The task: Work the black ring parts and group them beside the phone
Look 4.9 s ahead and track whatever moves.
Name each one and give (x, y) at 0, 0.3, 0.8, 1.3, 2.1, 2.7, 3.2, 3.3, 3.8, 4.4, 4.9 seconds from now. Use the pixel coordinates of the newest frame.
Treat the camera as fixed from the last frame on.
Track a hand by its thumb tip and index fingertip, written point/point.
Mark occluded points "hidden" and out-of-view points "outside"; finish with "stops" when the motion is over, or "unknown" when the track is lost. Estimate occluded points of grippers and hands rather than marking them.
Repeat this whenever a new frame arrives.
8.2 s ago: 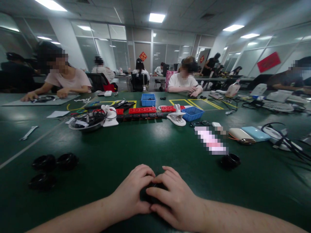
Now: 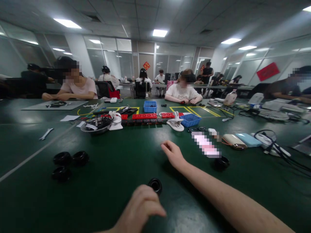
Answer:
black threaded ring body: (155, 187) (155, 187) (150, 186) (152, 197) (145, 180) (146, 179) (146, 178) (146, 178) (146, 177) (140, 181) (142, 172)
black ring nut: (155, 185) (155, 185) (151, 185) (154, 196) (163, 163) (163, 159) (163, 170) (164, 173) (163, 171) (166, 168) (166, 168)
left hand: outside/(163, 217) (149, 208)/(144, 178) (151, 203)/(152, 185) (155, 226)/(158, 186) (147, 185)/(147, 175) (146, 185)/(148, 174) (144, 184)/(148, 173) (144, 184)/(148, 172) (145, 184)/(147, 170) (143, 191)/(141, 164) (144, 194)/(141, 164)
right hand: (160, 145)/(160, 145) (154, 177)/(155, 167) (151, 183)/(149, 182) (151, 220)/(150, 193) (158, 167)/(167, 167) (162, 160)/(157, 153) (162, 169)/(158, 171) (162, 172)/(159, 174) (161, 173)/(158, 170) (142, 186)/(139, 173) (144, 176)/(140, 171)

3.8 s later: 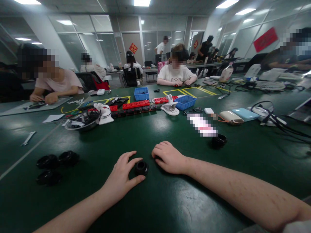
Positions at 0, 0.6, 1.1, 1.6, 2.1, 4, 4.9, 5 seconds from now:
black threaded ring body: (141, 168) (134, 173) (137, 164) (143, 142) (151, 129) (237, 139) (232, 139) (232, 139)
left hand: (141, 174)/(143, 160) (140, 181)/(136, 154) stops
right hand: (157, 161)/(154, 159) (137, 178)/(133, 165) (139, 167)/(135, 163) (141, 145)/(142, 140) (149, 132)/(150, 129) (230, 138)/(235, 134) (150, 167)/(150, 142) (153, 161)/(152, 149)

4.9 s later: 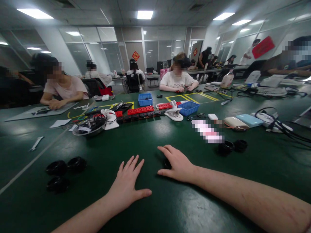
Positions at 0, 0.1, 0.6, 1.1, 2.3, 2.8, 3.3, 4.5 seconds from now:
black ring nut: (167, 163) (167, 163) (181, 163) (199, 171) hidden (261, 135) (251, 136) hidden
right hand: (158, 174)/(157, 148) (160, 168)/(159, 155) (178, 164)/(178, 163) (196, 171)/(196, 171) unknown

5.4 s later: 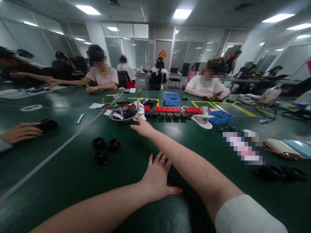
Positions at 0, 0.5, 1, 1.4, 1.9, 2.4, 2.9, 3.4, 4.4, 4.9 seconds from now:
black ring fitting with nut: (99, 144) (94, 141) (140, 126) (163, 133) (181, 156) (182, 185) (180, 192) (178, 192) (177, 202) (186, 196)
right hand: (131, 124)/(133, 120) (83, 141)/(86, 138) (134, 124)/(135, 122) (161, 133)/(161, 130) (181, 159)/(176, 151) (189, 190)/(181, 177) (187, 205)/(182, 185) (191, 202)/(181, 187) (189, 224)/(186, 220) (199, 221)/(185, 181)

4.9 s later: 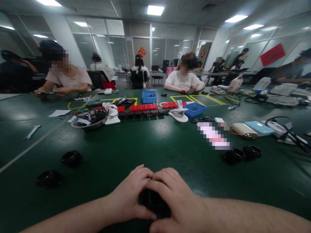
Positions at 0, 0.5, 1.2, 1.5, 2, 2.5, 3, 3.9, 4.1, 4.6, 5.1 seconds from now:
black ring fitting with nut: (154, 201) (151, 193) (147, 199) (152, 196) (152, 196) (143, 202) (152, 186) (146, 201) (143, 200) (158, 202) (145, 204)
left hand: (155, 219)/(160, 187) (152, 208)/(154, 186) (152, 216)/(161, 192) (153, 211)/(159, 180) (153, 214)/(158, 186) (152, 221)/(161, 204) (152, 198)/(155, 174) (153, 216)/(163, 197) (154, 213)/(166, 188) (154, 219)/(164, 193) (151, 217)/(162, 200)
right hand: outside/(144, 187) (155, 207)/(146, 195) outside/(146, 231) (153, 230)/(145, 186) (158, 212)/(147, 201) outside (150, 210)/(145, 175) outside (158, 230)/(142, 215) (148, 231)/(148, 192) outside

